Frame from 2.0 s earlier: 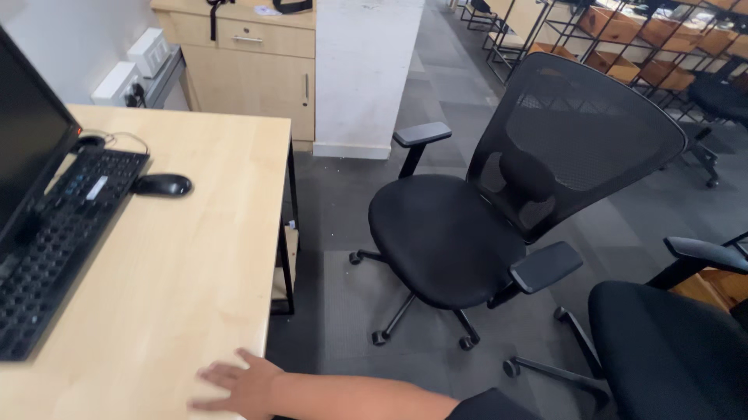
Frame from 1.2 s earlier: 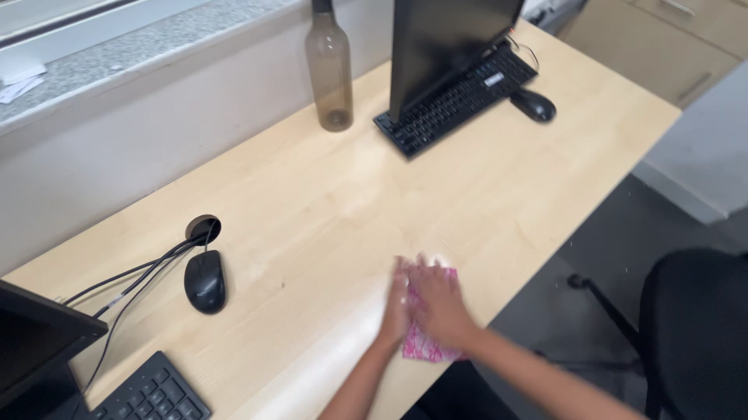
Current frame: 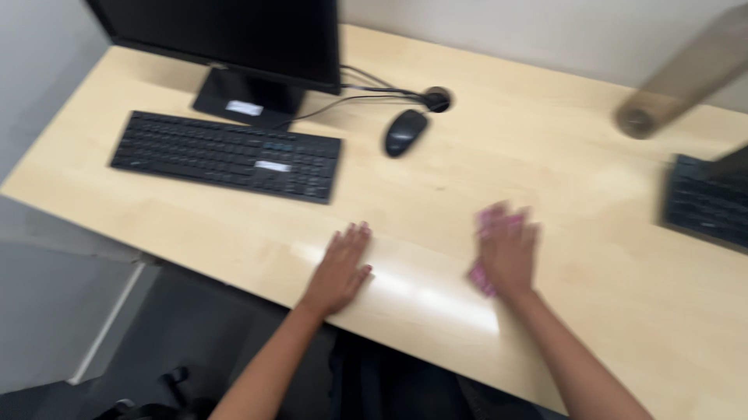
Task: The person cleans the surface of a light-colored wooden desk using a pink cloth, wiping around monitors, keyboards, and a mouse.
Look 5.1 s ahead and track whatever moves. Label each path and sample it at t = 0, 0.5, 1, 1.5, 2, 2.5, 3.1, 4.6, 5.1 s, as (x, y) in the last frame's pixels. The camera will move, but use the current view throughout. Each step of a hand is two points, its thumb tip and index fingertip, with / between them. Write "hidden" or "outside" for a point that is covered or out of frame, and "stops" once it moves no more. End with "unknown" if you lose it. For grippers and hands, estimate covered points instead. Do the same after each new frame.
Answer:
pink patterned cloth: (500, 251) (424, 221) (390, 156) (395, 137) (442, 215) (411, 199) (316, 264) (344, 274) (273, 236)
black keyboard with white sticker: (227, 156) (227, 156) (227, 156) (227, 156) (227, 156) (227, 156) (227, 156) (227, 156) (204, 140)
left hand: (371, 267)/(367, 230) (263, 238)/(258, 210) (268, 230)/(263, 203) (288, 221)/(288, 197) (271, 221)/(272, 198) (260, 229)/(255, 199) (236, 244)/(252, 209) (186, 217)/(222, 197) (152, 187)/(171, 131)
right hand: (483, 238)/(491, 210) (382, 214)/(396, 188) (378, 150)/(364, 133) (384, 135)/(365, 125) (420, 205)/(424, 180) (393, 188)/(405, 165) (297, 260)/(307, 236) (336, 248)/(364, 238) (265, 211)/(290, 197)

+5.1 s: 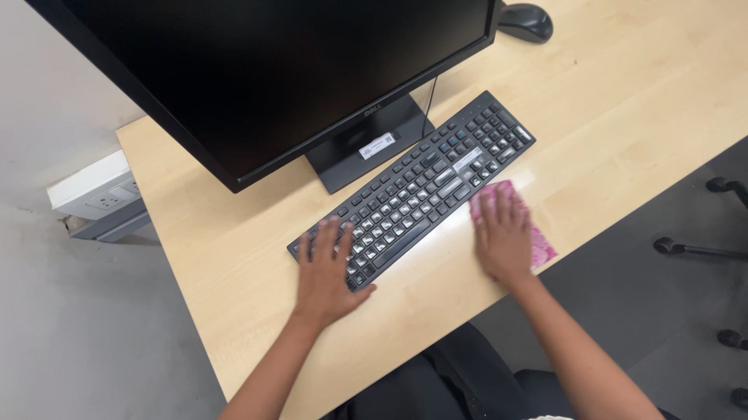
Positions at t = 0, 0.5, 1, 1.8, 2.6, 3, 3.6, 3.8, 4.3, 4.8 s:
pink patterned cloth: (512, 226) (510, 221) (527, 220) (471, 208) (554, 160) (604, 163) (431, 240) (409, 239) (414, 298) (450, 296)
black keyboard with white sticker: (414, 191) (397, 191) (392, 161) (381, 163) stops
left hand: (374, 289)/(346, 223) (337, 279)/(311, 201) (326, 244)/(297, 164) (336, 262)/(300, 228) (402, 244)/(386, 213) (397, 243)/(382, 212) (350, 288)/(339, 256) (304, 308)/(295, 277) (310, 309)/(309, 278) (369, 299)/(364, 267)
right hand: (479, 217)/(485, 188) (483, 212)/(492, 181) (497, 210)/(509, 182) (449, 189)/(468, 163) (534, 147)/(541, 126) (584, 147)/(597, 126) (411, 236)/(410, 207) (381, 232)/(383, 202) (391, 291)/(389, 259) (426, 295)/(424, 260)

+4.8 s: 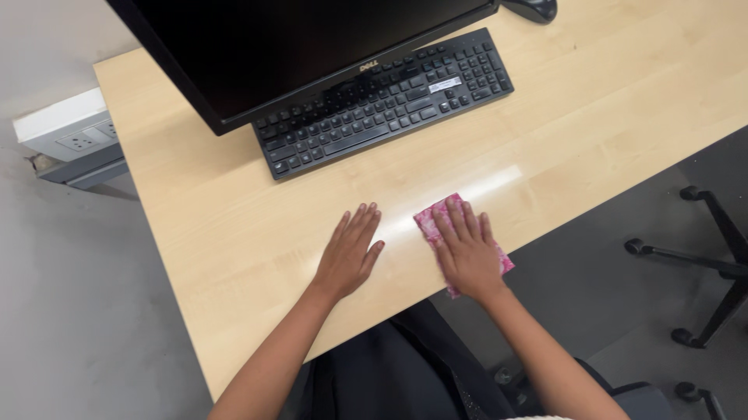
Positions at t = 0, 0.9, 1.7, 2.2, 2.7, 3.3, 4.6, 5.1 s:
pink patterned cloth: (462, 244) (607, 168) (437, 232) (391, 208) (298, 235) (284, 190) (203, 122) (230, 73)
left hand: (382, 243)/(378, 211) (393, 220)/(387, 193) (383, 229)/(373, 203) (304, 268)/(293, 241) (326, 255)/(297, 225) (303, 198)/(276, 163) (227, 135)/(214, 100) (239, 73)/(242, 50)
right hand: (438, 242)/(437, 209) (597, 151)/(617, 136) (412, 228)/(415, 195) (363, 207)/(368, 175) (363, 202)/(361, 184) (420, 186)/(446, 159) (208, 129)/(215, 103) (226, 126)/(238, 101)

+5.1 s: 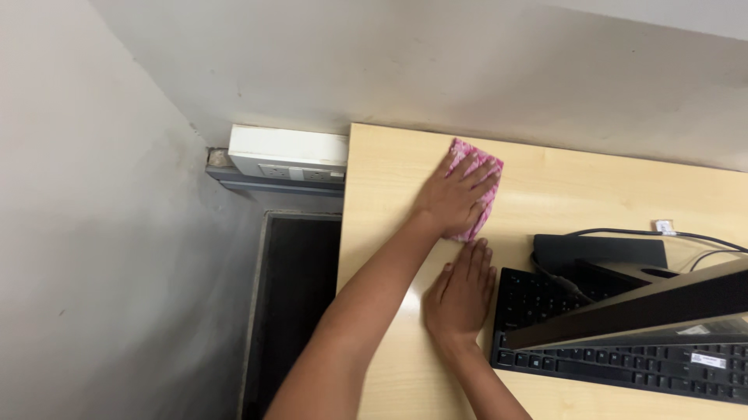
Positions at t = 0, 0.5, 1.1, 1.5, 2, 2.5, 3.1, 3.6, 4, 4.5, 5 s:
pink patterned cloth: (470, 190) (479, 180) (380, 212) (404, 326) (384, 267) (382, 190) (378, 214) (423, 285) (399, 348) outside outside
left hand: (486, 202)/(498, 173) (499, 190)/(501, 156) (404, 218)/(386, 175) (402, 308)/(391, 266) (347, 335)/(333, 290) (369, 313)/(339, 272) (373, 316)/(338, 271) (367, 314)/(335, 268) (349, 332)/(330, 285) (319, 391)/(317, 318) (334, 409)/(333, 341)
right hand: (449, 267)/(474, 241) (439, 273)/(472, 242) (440, 273)/(473, 243) (413, 288)/(425, 248) (366, 261)/(364, 226) (365, 176)/(370, 144) (358, 204)/(362, 170) (410, 269)/(428, 236) (383, 336)/(395, 295) outside/(355, 395) outside/(430, 390)

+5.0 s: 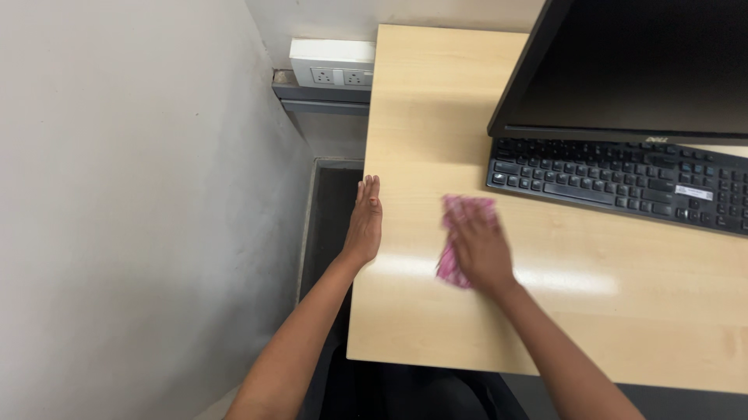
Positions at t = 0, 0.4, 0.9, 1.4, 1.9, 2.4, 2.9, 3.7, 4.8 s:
pink patterned cloth: (467, 241) (405, 344) (518, 291) (565, 263) (633, 285) (655, 326) (679, 314) outside outside
left hand: (377, 199)/(374, 175) (411, 206)/(413, 182) (495, 268)/(488, 232) (501, 266)/(489, 227) (499, 263)/(496, 231) (498, 259)/(495, 228) (651, 269)/(648, 233) (672, 249)/(668, 222) (676, 248)/(676, 225)
right hand: (454, 236)/(450, 207) (390, 350)/(373, 315) (501, 288)/(497, 256) (550, 251)/(548, 221) (615, 277)/(616, 244) (635, 319)/(633, 286) (668, 303)/(677, 270) (745, 261)/outside outside

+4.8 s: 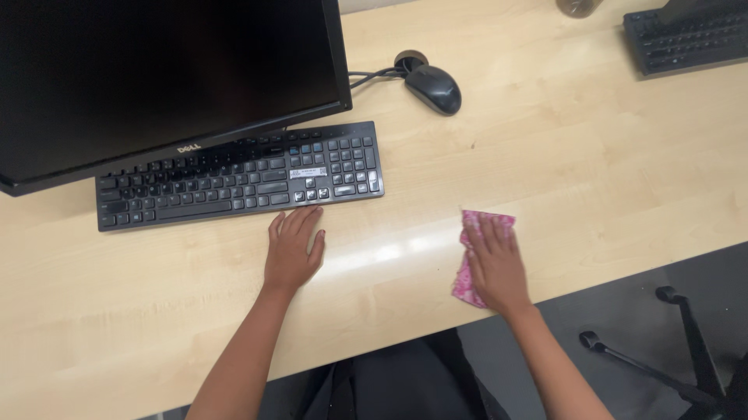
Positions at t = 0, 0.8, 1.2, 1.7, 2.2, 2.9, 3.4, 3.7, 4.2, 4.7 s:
pink patterned cloth: (484, 259) (497, 230) (552, 180) (594, 174) (633, 190) (668, 234) (712, 185) (685, 173) (684, 141) (661, 131)
left hand: (322, 234)/(320, 211) (444, 208)/(439, 176) (460, 196)/(437, 161) (461, 198)/(443, 162) (458, 192)/(438, 158) (461, 190)/(441, 160) (580, 182)/(562, 153) stops
right hand: (470, 252)/(469, 222) (486, 223)/(485, 197) (538, 172)/(545, 145) (583, 167)/(587, 140) (621, 182)/(620, 158) (660, 223)/(654, 198) (700, 177)/(695, 154) (681, 165)/(668, 146) (674, 133)/(663, 116) (653, 119)/(641, 108)

